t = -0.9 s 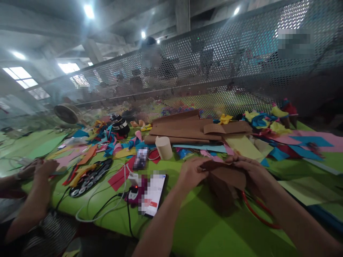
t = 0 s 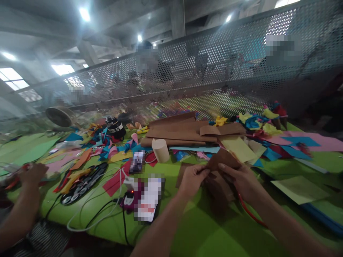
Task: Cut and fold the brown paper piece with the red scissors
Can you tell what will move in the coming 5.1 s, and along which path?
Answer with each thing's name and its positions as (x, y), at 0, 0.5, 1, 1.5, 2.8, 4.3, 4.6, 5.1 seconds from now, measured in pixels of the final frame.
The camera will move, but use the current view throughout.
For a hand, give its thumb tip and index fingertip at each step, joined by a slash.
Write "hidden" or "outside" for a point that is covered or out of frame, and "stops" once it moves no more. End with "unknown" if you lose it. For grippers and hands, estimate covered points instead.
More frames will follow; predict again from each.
brown paper piece: (221, 161) (224, 159) (225, 160) (225, 159) (219, 159) (219, 162) (212, 167) (209, 167)
left hand: (214, 169)/(215, 174) (214, 174)/(215, 174) (213, 171)/(215, 172) (212, 171)/(213, 176) (212, 168)/(210, 179) (211, 168)/(209, 174) (213, 168)/(208, 171) (206, 164)/(204, 168)
right hand: (218, 165)/(218, 162) (223, 161)/(226, 159) (222, 161)/(225, 159) (222, 161)/(225, 160) (223, 162)/(226, 161) (215, 165)/(221, 171) (213, 167)/(217, 174) (210, 170)/(217, 177)

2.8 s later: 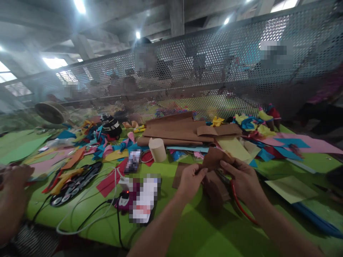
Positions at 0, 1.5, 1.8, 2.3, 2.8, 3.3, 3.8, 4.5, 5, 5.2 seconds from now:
red-handled scissors: (239, 203) (239, 203) (239, 203) (239, 203) (237, 197) (243, 193) (251, 197) (241, 199) stops
brown paper piece: (215, 159) (215, 162) (209, 167) (206, 167) (199, 165) (201, 166) (202, 165) (208, 172) stops
left hand: (209, 168)/(206, 179) (207, 168)/(205, 174) (209, 168)/(205, 171) (203, 164)/(201, 168) (197, 159)/(195, 163) (199, 161)/(198, 163) (198, 161)/(197, 163) (204, 166)/(205, 168) stops
right hand: (219, 162)/(222, 161) (212, 165)/(217, 171) (210, 167)/(214, 174) (207, 170)/(213, 177) (227, 180)/(227, 180) (258, 209)/(246, 190) (255, 200)/(241, 184) (230, 201)/(221, 186) (229, 203)/(222, 187) (229, 202)/(223, 190)

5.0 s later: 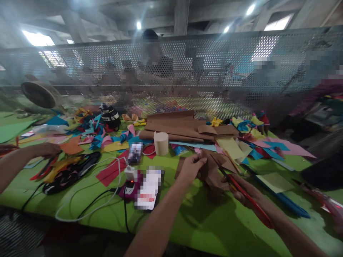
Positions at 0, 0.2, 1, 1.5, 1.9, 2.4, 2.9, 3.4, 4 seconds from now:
brown paper piece: (212, 165) (212, 165) (212, 166) (213, 168) (213, 170) (214, 173) stops
left hand: (210, 159)/(207, 161) (210, 158)/(207, 162) (209, 160)/(207, 164) (211, 162)/(208, 166) (214, 164)/(209, 169) (218, 169)/(212, 172) stops
right hand: (229, 191)/(220, 179) (228, 191)/(221, 182) (230, 191)/(226, 184) (233, 194)/(225, 182) (229, 191)/(225, 183) (233, 195)/(226, 181) (230, 193)/(224, 183) (230, 192)/(225, 186) (232, 189)/(228, 186)

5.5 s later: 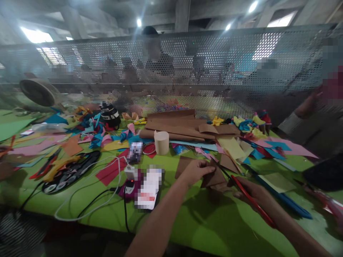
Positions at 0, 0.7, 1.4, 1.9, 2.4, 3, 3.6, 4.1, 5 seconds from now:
red-handled scissors: (242, 189) (238, 168) (239, 184) (240, 187) stops
brown paper piece: (214, 175) (213, 169) (212, 167) (211, 168) (211, 167) (211, 168) (210, 169) stops
left hand: (219, 170)/(212, 172) (216, 161)/(211, 166) (213, 161)/(208, 162) (213, 162)/(208, 161) (214, 163)/(208, 162) (214, 164)/(208, 162) (212, 160)/(208, 161) (213, 162)/(209, 163) (210, 158)/(207, 162)
right hand: (230, 191)/(229, 186) (218, 171)/(225, 161) (230, 184)/(220, 174) (227, 185)/(221, 182) (228, 187)/(222, 183) (228, 190)/(224, 185) (228, 190)/(224, 186) (227, 190)/(223, 186) (229, 192)/(222, 182)

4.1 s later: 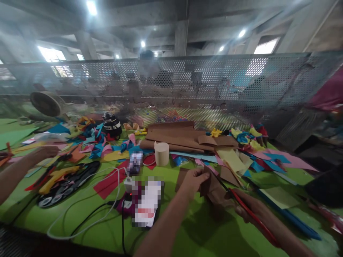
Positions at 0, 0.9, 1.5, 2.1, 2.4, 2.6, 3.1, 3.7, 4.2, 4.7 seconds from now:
red-handled scissors: (241, 203) (242, 204) (242, 204) (242, 204) (241, 204) (243, 200) (240, 195) (233, 198) stops
right hand: (229, 206)/(225, 201) (232, 208)/(224, 196) (230, 206)/(225, 201) (230, 207)/(225, 196) (229, 207)/(225, 201) (231, 197)/(226, 195) (230, 197)/(223, 183) (222, 199)/(214, 186) (222, 198)/(217, 192) (220, 199)/(217, 194)

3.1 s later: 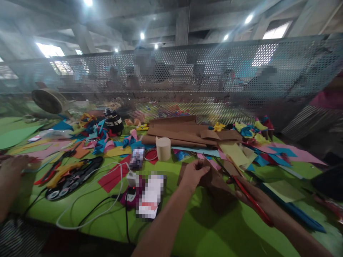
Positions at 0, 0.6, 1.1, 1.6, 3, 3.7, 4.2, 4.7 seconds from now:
red-handled scissors: (242, 189) (236, 192) (236, 193) (235, 192) (228, 183) (231, 188) (231, 188) (225, 181)
brown paper piece: (212, 176) (210, 176) (209, 176) (209, 177) (209, 169) (212, 166) (212, 169) (203, 163)
left hand: (214, 167)/(208, 166) (214, 166)/(209, 168) (213, 167)/(207, 168) (214, 167)/(207, 168) (207, 162)/(205, 161) (213, 166)/(212, 167) (215, 165)/(211, 166) (208, 161)/(201, 158)
right hand: (232, 190)/(225, 177) (224, 193)/(216, 180) (224, 192)/(219, 185) (222, 193)/(219, 187) (220, 168)/(215, 170) (221, 167)/(227, 176) (217, 172)/(221, 177) (233, 186)/(221, 174)

